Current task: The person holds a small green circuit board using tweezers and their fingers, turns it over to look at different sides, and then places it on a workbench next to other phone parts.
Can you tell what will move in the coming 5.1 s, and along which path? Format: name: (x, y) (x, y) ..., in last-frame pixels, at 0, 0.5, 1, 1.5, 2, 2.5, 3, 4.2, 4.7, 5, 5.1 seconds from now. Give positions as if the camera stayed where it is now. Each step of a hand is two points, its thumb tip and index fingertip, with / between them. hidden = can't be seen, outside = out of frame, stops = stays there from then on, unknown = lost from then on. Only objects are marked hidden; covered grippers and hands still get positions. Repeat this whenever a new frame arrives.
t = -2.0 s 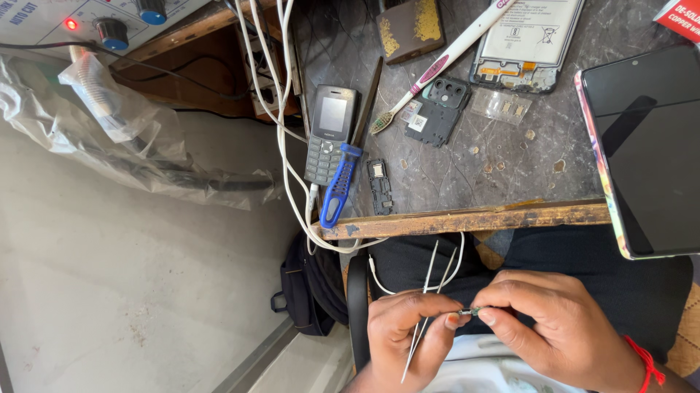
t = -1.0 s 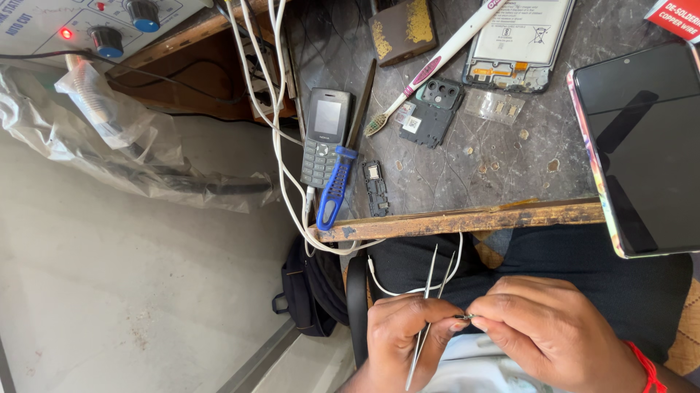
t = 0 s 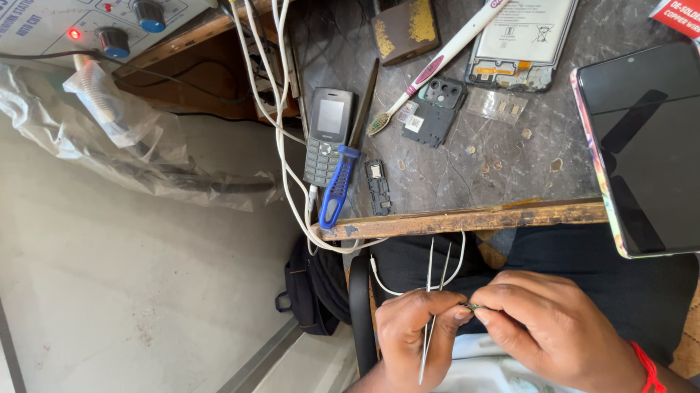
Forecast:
small green circuit board: (471, 307) (470, 304) (471, 314) (475, 317) (472, 316) (476, 318) (483, 314) (480, 319) stops
left hand: (469, 305)/(458, 305) (464, 303)/(456, 304) (469, 310)/(461, 311) (471, 317)/(463, 308) (462, 317)/(461, 315) (463, 325)/(466, 318) (465, 317)/(464, 316) (461, 326)/(458, 317) (460, 330)/(458, 325) stops
right hand: (484, 317)/(482, 302) (474, 311)/(478, 297) (480, 321)/(482, 310) (477, 322)/(483, 315) (481, 319)/(483, 307) (481, 322)/(488, 314) (490, 321)/(484, 302) (492, 322)/(489, 311) (490, 328)/(490, 315) (486, 327)/(486, 315) (489, 323)/(487, 310)

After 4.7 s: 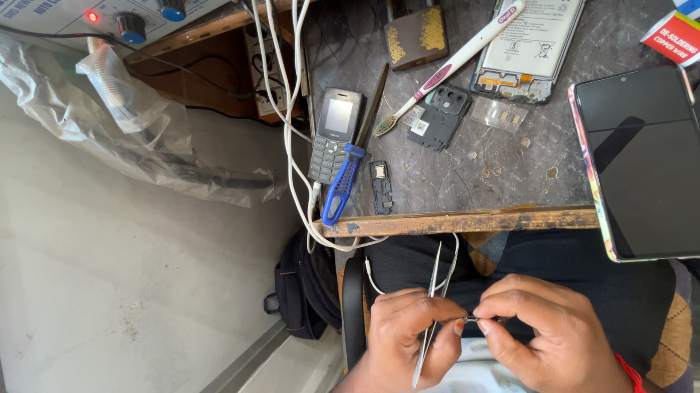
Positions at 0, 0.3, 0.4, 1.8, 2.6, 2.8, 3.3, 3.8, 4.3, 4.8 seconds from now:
small green circuit board: (472, 319) (474, 319) (472, 317) (480, 317) (475, 310) (474, 312) (474, 310) (476, 310) stops
left hand: (458, 323)/(456, 318) (457, 324)/(456, 320) (459, 321)/(456, 316) (473, 320)/(466, 315) (469, 313)/(462, 304) (471, 313)/(461, 307) (473, 311)/(465, 303) (473, 314)/(463, 305) (472, 314)/(468, 301) (471, 313)/(466, 306)

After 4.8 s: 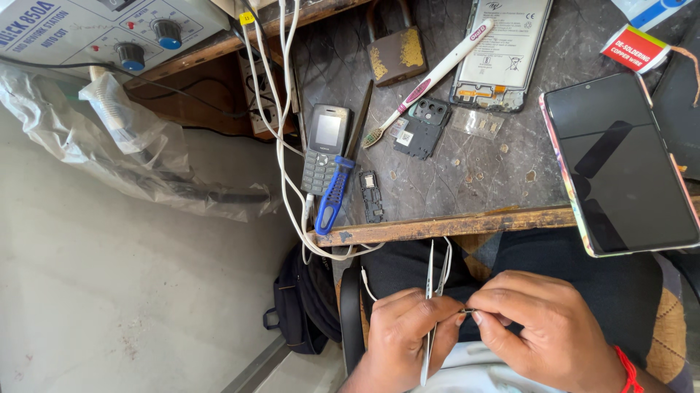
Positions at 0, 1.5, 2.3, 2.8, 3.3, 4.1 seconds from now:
small green circuit board: (469, 311) (479, 335) (474, 344) (474, 341) (480, 331) (473, 235)
metal tweezers: (431, 311) (428, 321) (424, 324) (427, 323) (418, 319) (412, 294)
left hand: (461, 316)/(455, 308) (463, 344)/(465, 332) (465, 339)/(460, 332) (462, 341)/(461, 330) (466, 370)/(447, 327) (431, 283)/(429, 256)
right hand: (478, 315)/(474, 304) (485, 342)/(478, 324) (469, 344)/(482, 327) (468, 343)/(484, 331) (485, 339)/(498, 325) (471, 250)/(481, 232)

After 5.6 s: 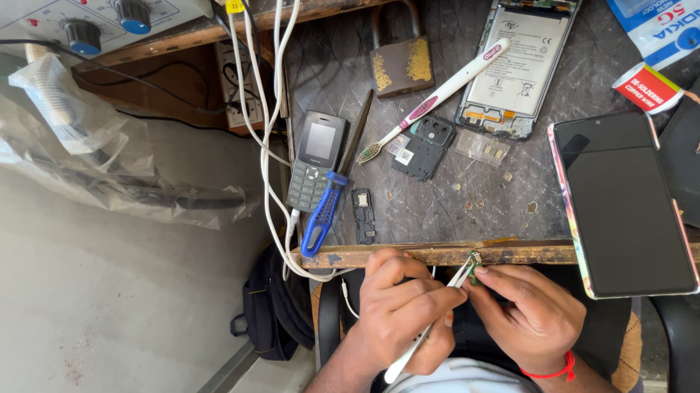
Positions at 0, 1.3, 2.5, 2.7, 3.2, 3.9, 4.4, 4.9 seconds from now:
small green circuit board: (474, 267) (461, 341) (460, 343) (461, 338) (463, 329) (468, 341) stops
metal tweezers: (428, 321) (402, 331) (413, 339) (411, 336) (409, 335) (425, 349) (419, 345) (422, 342)
left hand: (443, 317)/(458, 293) (448, 347)/(434, 346) (458, 345)/(444, 348) (458, 347)/(445, 344) (446, 338)/(438, 341) (466, 349)/(458, 359) (465, 350)/(447, 357) (466, 350)/(448, 356)
right hand: (469, 274)/(483, 264) (468, 347)/(481, 330) (470, 345)/(480, 338) (472, 342)/(481, 327) (468, 335)/(468, 312) (474, 338)/(474, 330) (472, 347)/(479, 336) (474, 345)/(480, 335)

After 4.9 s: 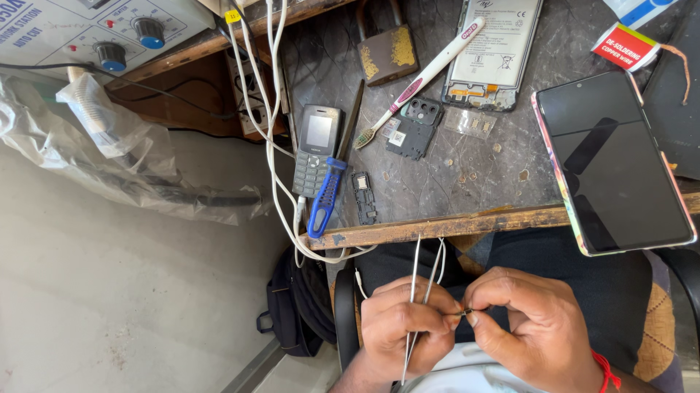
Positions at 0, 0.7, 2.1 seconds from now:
small green circuit board: (466, 312) (463, 292) (563, 351)
metal tweezers: (416, 311) (403, 290) (584, 214)
left hand: (460, 318)/(440, 322) (446, 296)/(434, 293) (614, 258)/(609, 219)
right hand: (474, 319)/(479, 308) (465, 303)/(482, 284) (553, 357)/(592, 343)

